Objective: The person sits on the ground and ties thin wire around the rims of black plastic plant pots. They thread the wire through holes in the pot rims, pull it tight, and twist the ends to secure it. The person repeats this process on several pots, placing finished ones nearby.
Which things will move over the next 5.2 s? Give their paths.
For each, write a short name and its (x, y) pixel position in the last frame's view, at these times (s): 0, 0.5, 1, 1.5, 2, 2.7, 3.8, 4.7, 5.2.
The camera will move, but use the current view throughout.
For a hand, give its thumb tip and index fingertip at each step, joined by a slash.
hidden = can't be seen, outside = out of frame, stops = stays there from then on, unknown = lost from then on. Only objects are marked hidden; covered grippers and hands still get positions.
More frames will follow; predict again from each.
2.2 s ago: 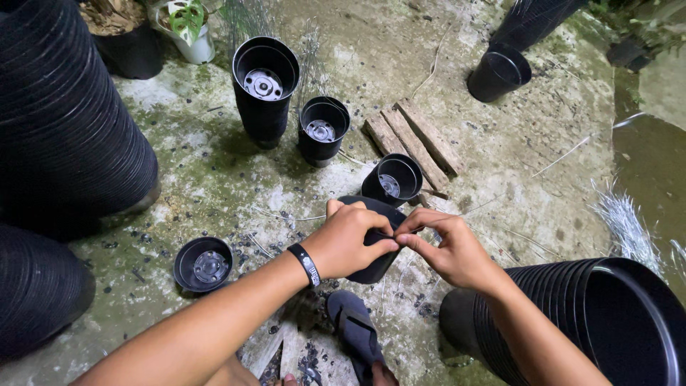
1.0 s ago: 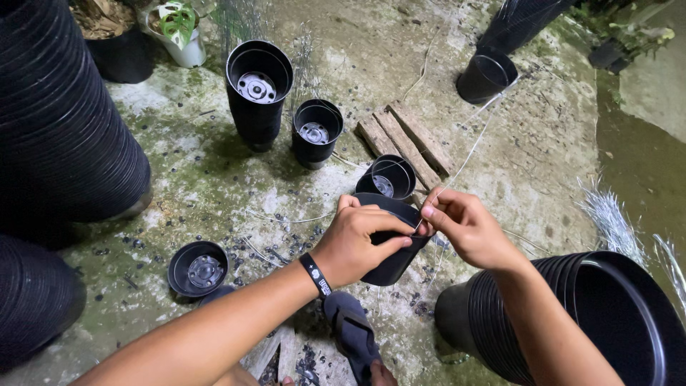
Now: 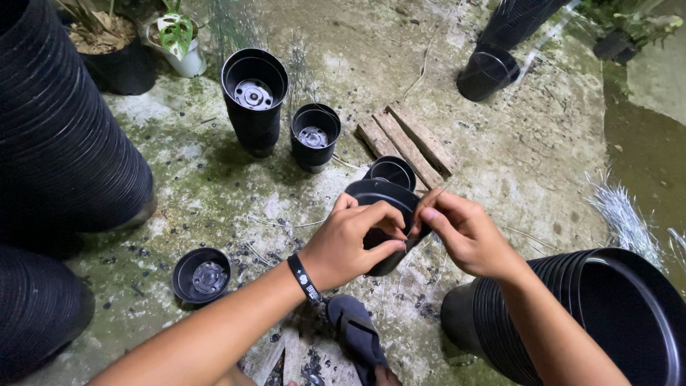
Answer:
small black plastic pot: (383, 223) (403, 274) (397, 270) (385, 229) (400, 192) (397, 177) (387, 208) (380, 195) (390, 198)
thin wire hanger with hook: (482, 123) (460, 114) (432, 112) (378, 114) (399, 83) (344, 77) (470, 117) (513, 135) (464, 80)
left hand: (402, 248)/(400, 235) (401, 263)/(412, 253) (402, 274)/(397, 268) (390, 241)/(384, 239) (380, 209)/(371, 206) (369, 197)/(356, 175) (376, 236)/(371, 175) (385, 235)/(361, 156) (394, 239)/(375, 157)
right hand: (424, 211)/(418, 220) (422, 224)/(422, 235) (409, 234)/(409, 244) (400, 257)/(403, 252) (387, 232)/(388, 230) (375, 225)/(380, 225) (441, 241)/(434, 217) (423, 184)/(411, 162) (420, 198)/(407, 172)

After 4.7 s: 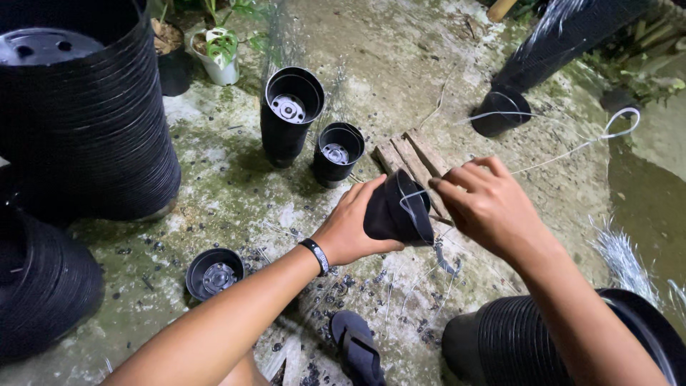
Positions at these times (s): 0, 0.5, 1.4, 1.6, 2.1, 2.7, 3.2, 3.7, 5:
small black plastic pot: (399, 211) (409, 215) (416, 238) (423, 243) stops
thin wire hanger with hook: (531, 166) (489, 113) (579, 226) (590, 250) (572, 239) (560, 236) (555, 239) (561, 241) (560, 244)
left hand: (400, 250)/(384, 173) (409, 254)/(398, 175) (416, 277)/(425, 199) (416, 283)/(433, 203) (417, 284)/(431, 202) (417, 281)/(428, 202) (418, 283)/(430, 204) stops
right hand: (442, 204)/(433, 182) (438, 216)/(429, 191) (450, 213)/(435, 200) (473, 228)/(447, 205) (466, 237)/(457, 225) (452, 227)/(448, 219) (459, 229)/(455, 223) stops

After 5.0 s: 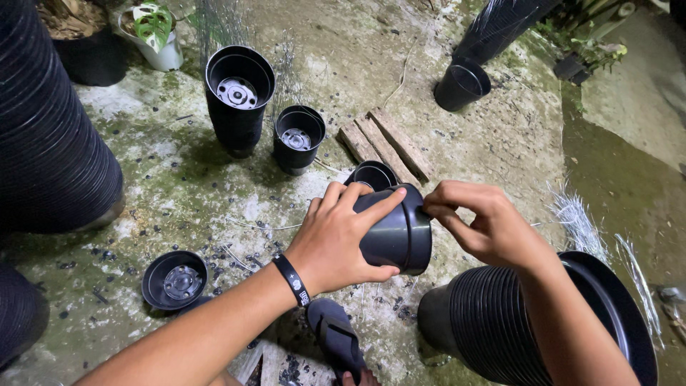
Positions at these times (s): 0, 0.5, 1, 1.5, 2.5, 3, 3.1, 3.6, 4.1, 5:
small black plastic pot: (397, 231) (397, 226) (382, 246) (386, 254) (377, 193) (377, 203) (377, 203) (366, 202) (350, 196) (357, 239)
thin wire hanger with hook: (534, 224) (530, 232) (521, 238) (515, 239) (479, 128) (447, 124) (445, 120) (436, 126) (413, 115) (396, 114)
left hand: (393, 275)/(401, 193) (394, 271)/(399, 188) (376, 287)/(395, 200) (377, 289)/(402, 205) (390, 239)/(387, 153) (388, 231)/(385, 207) (387, 234)/(383, 210) (374, 228)/(364, 208) (366, 214)/(357, 209) (368, 225)/(363, 219)
right hand: (436, 214)/(430, 207) (431, 214)/(429, 207) (411, 228)/(405, 222) (415, 237)/(406, 227) (395, 216)/(398, 199) (405, 230)/(401, 221) (406, 231)/(400, 222) (392, 229)/(381, 213) (377, 220)/(375, 209) (372, 217)/(375, 211)

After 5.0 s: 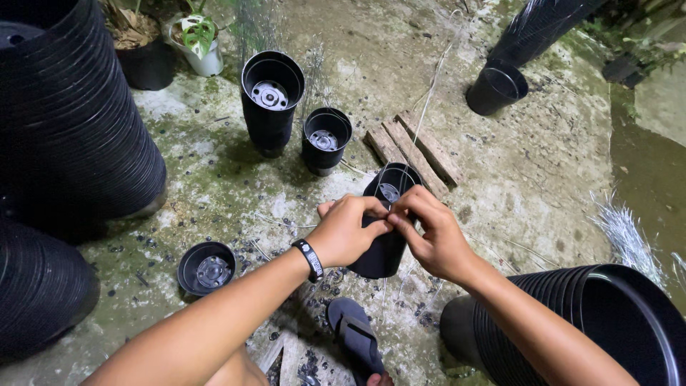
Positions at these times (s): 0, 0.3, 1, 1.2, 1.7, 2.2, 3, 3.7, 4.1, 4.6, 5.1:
small black plastic pot: (377, 241) (380, 240) (385, 231) (386, 231) (388, 232) (389, 245) (390, 252) (393, 258) (389, 286) (386, 303) (389, 264)
thin wire hanger with hook: (420, 120) (434, 133) (426, 134) (421, 123) (462, 126) (451, 132) (452, 135) (478, 147) (439, 139) (425, 142) (457, 142)
left hand: (389, 228)/(385, 222) (396, 224)/(389, 219) (396, 223)/(390, 223) (395, 219)/(391, 219) (398, 233)/(396, 229) (404, 230)/(407, 217) (408, 237)/(404, 228) (402, 239)/(403, 237) (394, 260)/(402, 258) (407, 266)/(411, 265) (404, 246)/(402, 231)
right hand: (392, 220)/(396, 214) (399, 214)/(400, 211) (402, 218)/(404, 215) (405, 216)/(405, 211) (413, 218)/(409, 214) (417, 198)/(415, 209) (419, 202)/(418, 213) (416, 223)/(419, 228) (412, 244)/(413, 245) (422, 241)/(423, 248) (417, 210)/(420, 219)

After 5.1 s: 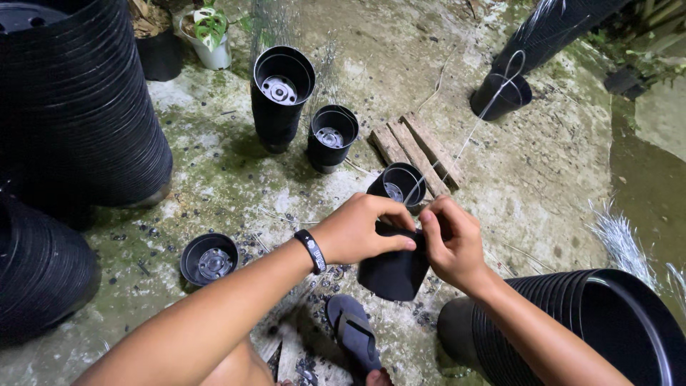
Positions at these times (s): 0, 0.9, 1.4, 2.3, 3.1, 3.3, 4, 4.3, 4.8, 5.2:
small black plastic pot: (394, 263) (397, 248) (398, 212) (375, 286) (365, 254) (365, 249) (373, 254) (365, 263) (364, 275) (368, 270)
thin wire hanger with hook: (466, 145) (481, 132) (391, 112) (337, 161) (317, 168) (312, 165) (301, 173) (302, 176) (296, 178) (302, 177)
left hand: (410, 245)/(409, 230) (408, 231)/(404, 228) (394, 193)/(389, 190) (296, 117)/(321, 117) (255, 110)/(276, 120) (243, 105)/(266, 117) (244, 91)/(261, 112) (243, 94)/(262, 114) (230, 93)/(250, 111) (240, 88)/(255, 108)
right hand: (424, 211)/(426, 220) (422, 211)/(426, 218) (390, 237)/(431, 180) (410, 299)/(390, 230) (374, 314)/(408, 220) (373, 297)/(400, 223) (388, 296)/(414, 214) (383, 303)/(392, 222) (381, 312)/(389, 233) (385, 308)/(397, 232)

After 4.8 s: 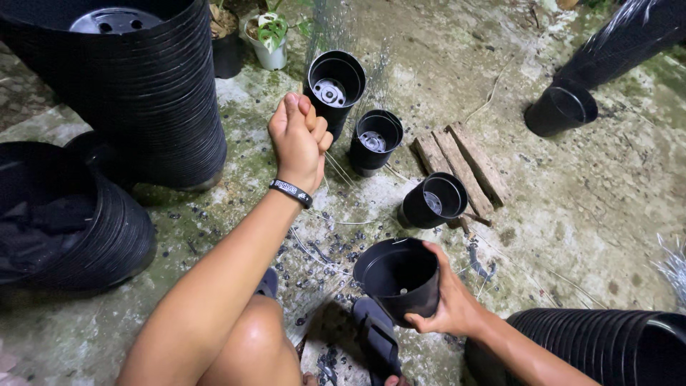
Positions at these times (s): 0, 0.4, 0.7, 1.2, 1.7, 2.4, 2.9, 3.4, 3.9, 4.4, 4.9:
small black plastic pot: (399, 280) (402, 275) (405, 264) (407, 218) (400, 119) (376, 134) (380, 131) stops
thin wire hanger with hook: (341, 177) (348, 177) (357, 173) (378, 120) (379, 65) (370, 81) hidden hidden hidden hidden hidden
short piece of thin wire: hidden hidden hidden hidden hidden hidden hidden hidden (435, 260) (413, 298) (397, 295)
left hand: (288, 92)/(304, 111) (298, 88)/(311, 108) (321, 97)/(338, 119) (374, 127)/(358, 72) (400, 181)/(394, 135) (361, 237)/(350, 211) (363, 303)/(360, 273) (414, 316)/(412, 289) (463, 277)/(458, 252) (426, 274)/(422, 257) (402, 303)/(417, 282)
right hand: (411, 318)/(428, 241) (415, 315)/(435, 241) (415, 308)/(438, 247) (414, 253)/(422, 239) (396, 151)/(414, 142) (369, 154)/(389, 139) (369, 156)/(394, 129) (440, 218)/(455, 204) (429, 261)/(438, 255) (409, 309)/(413, 311) (410, 289)/(408, 290)

